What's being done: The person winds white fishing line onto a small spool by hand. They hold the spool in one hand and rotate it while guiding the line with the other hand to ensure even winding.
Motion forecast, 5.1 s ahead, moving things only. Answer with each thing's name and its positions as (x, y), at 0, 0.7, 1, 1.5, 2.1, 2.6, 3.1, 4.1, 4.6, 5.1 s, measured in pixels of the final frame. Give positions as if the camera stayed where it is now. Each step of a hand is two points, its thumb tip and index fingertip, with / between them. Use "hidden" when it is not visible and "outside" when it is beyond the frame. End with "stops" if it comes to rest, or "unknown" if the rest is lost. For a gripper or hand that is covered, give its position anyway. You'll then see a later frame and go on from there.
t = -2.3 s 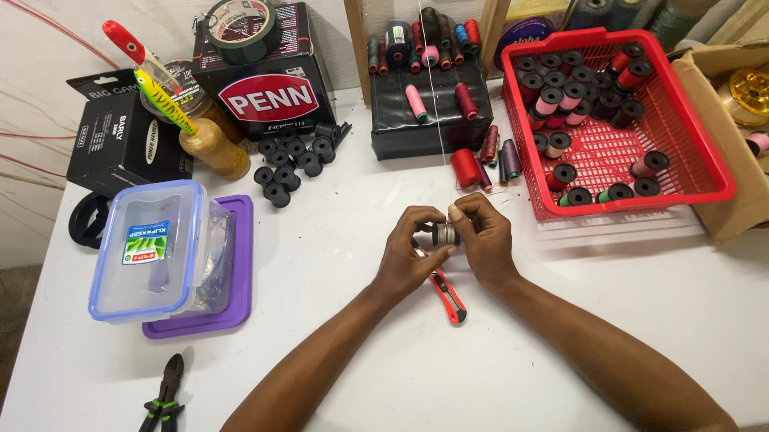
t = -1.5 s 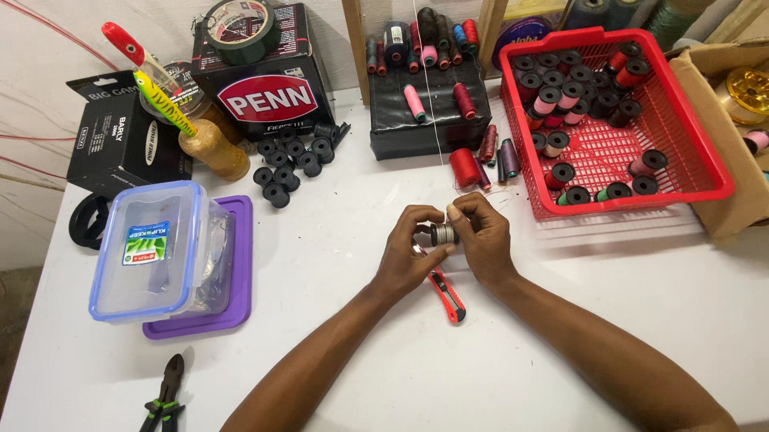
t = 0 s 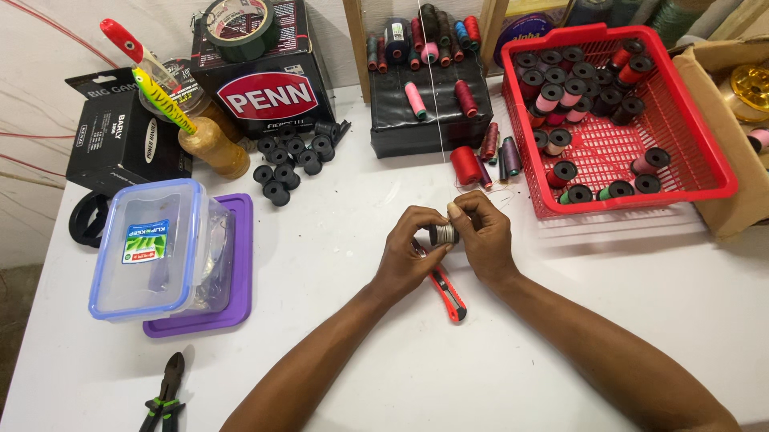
right hand: (454, 206)/(452, 217) (453, 206)/(451, 216) (452, 206)/(451, 216) (453, 206)/(452, 217) (453, 207)/(453, 219) (453, 207)/(451, 217) (453, 206)/(452, 218) (455, 206)/(453, 216) (453, 207)/(452, 218) (463, 204)/(461, 188)

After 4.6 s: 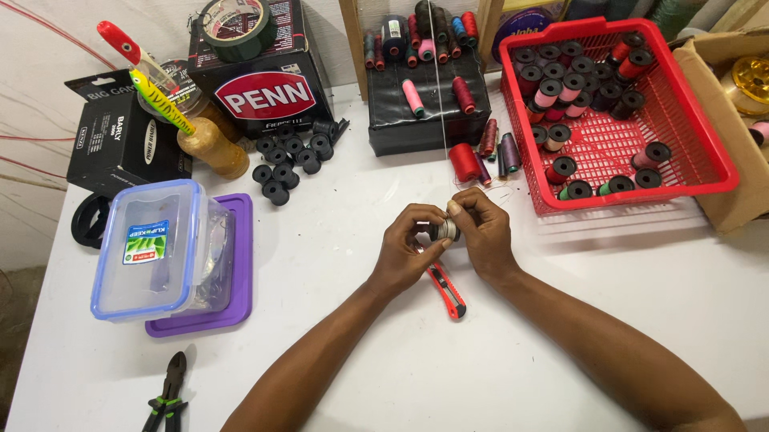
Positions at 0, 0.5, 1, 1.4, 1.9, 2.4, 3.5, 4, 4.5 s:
small black spool wound with white line: (445, 229) (442, 233) (445, 243) (434, 231) (424, 205) (426, 211) (435, 223) (433, 222) (438, 226)
white fishing line: (442, 126) (438, 125) (431, 112) (441, 123) (448, 126) (457, 141) (440, 122) (458, 137) (454, 145)
left hand: (451, 241)/(442, 222) (450, 243)/(437, 227) (452, 254)/(446, 230) (444, 243)/(434, 215) (430, 218)/(415, 190) (429, 220)/(423, 198) (437, 235)/(429, 207) (437, 232)/(427, 204) (441, 238)/(433, 211)
right hand: (451, 204)/(450, 216) (461, 201)/(458, 186) (434, 187)/(428, 187) (441, 194)/(431, 189) (446, 240)/(441, 239) (464, 301)/(469, 301) (441, 187)/(443, 186) (456, 275)/(452, 271) (467, 223)/(466, 225)

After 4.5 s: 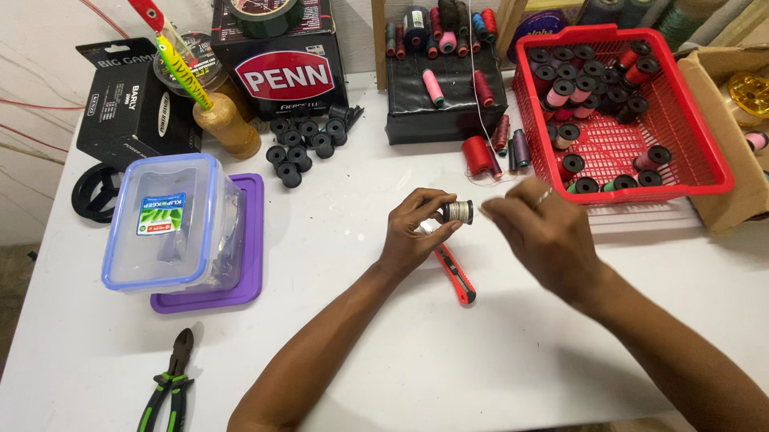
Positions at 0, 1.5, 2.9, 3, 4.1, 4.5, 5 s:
white fishing line: (484, 130) (487, 133) (488, 136) (492, 138) (465, 139) (487, 141) (469, 126)
left hand: (459, 223)/(454, 196) (460, 222)/(457, 198) (461, 222)/(463, 215) (463, 224)/(467, 218) (462, 221)/(465, 214) (464, 226)/(469, 220) (465, 227)/(469, 222)
right hand: (491, 207)/(490, 209) (493, 237)/(492, 234) (485, 250)/(482, 247) (489, 246)/(488, 243) (474, 241)/(473, 238) (493, 245)/(493, 242) (481, 181)/(484, 180)

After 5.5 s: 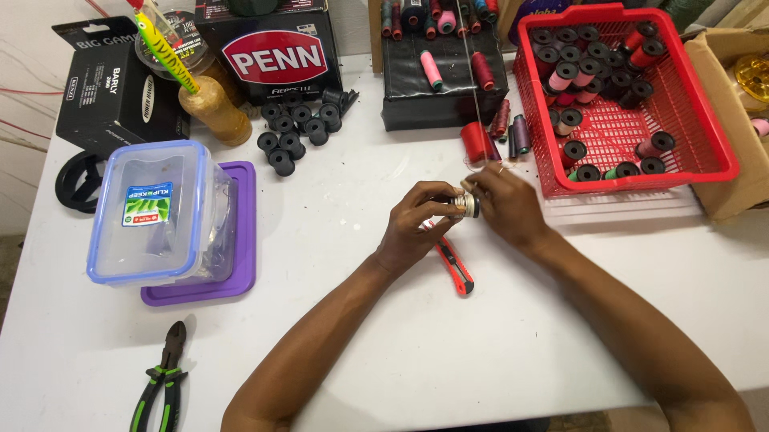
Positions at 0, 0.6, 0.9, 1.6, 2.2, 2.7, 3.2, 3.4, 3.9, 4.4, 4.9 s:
white fishing line: (478, 120) (485, 126) (485, 125) (482, 120) (502, 126) (475, 116) (484, 124) (487, 130) (513, 133) (478, 114) (487, 128)
right hand: (469, 187)/(469, 183) (482, 253)/(484, 250) (495, 197)/(496, 197) (476, 210)/(478, 207) (492, 249)/(493, 246) (481, 157)/(485, 158) (473, 209)/(475, 208) (469, 240)/(472, 237) (505, 212)/(509, 212) (484, 140)/(486, 141) (475, 220)/(476, 221)

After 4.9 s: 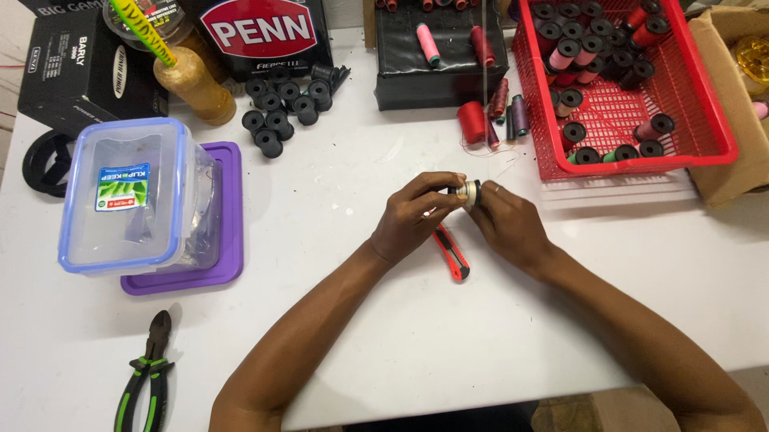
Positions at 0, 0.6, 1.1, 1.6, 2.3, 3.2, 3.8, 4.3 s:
white fishing line: (485, 108) (512, 109) (486, 94) (479, 106) (503, 114) (476, 104) (493, 111) (503, 106)
right hand: (472, 205)/(472, 205) (494, 213)/(496, 209) (480, 142)/(483, 142) (471, 193)/(475, 195) (490, 217)/(491, 215) (469, 188)/(471, 186) (489, 250)/(491, 247) (503, 166)/(519, 164)

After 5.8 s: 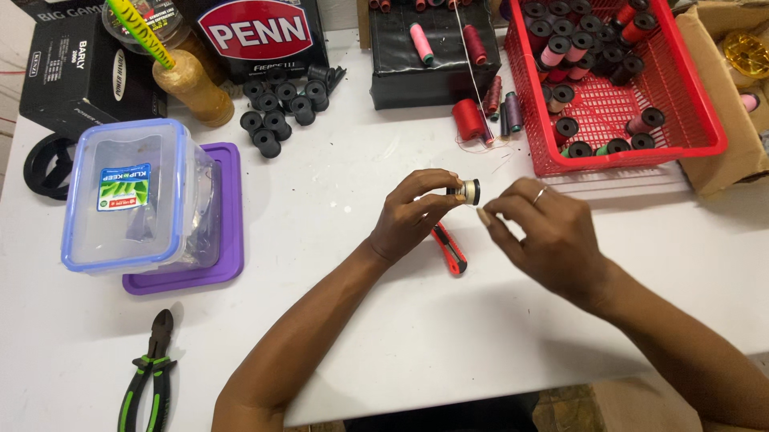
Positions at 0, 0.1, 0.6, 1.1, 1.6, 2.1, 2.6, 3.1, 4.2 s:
white fishing line: (479, 106) (474, 103) (455, 94) (460, 106) (490, 104) (472, 96) (452, 88) (462, 100) (461, 103)
left hand: (459, 200)/(464, 201) (460, 200)/(465, 202) (459, 200)/(462, 202) (457, 197)/(462, 199) (458, 198)/(465, 201) (458, 200)/(464, 202) (459, 198)/(464, 201) (456, 197)/(462, 200) (470, 217)/(466, 186)
right hand: (487, 213)/(489, 211) (488, 193)/(492, 190) (467, 143)/(469, 144) (461, 207)/(467, 207) (491, 233)/(490, 231) (492, 144)/(497, 141) (465, 137)/(468, 138) (464, 227)/(465, 224) (470, 210)/(472, 207)

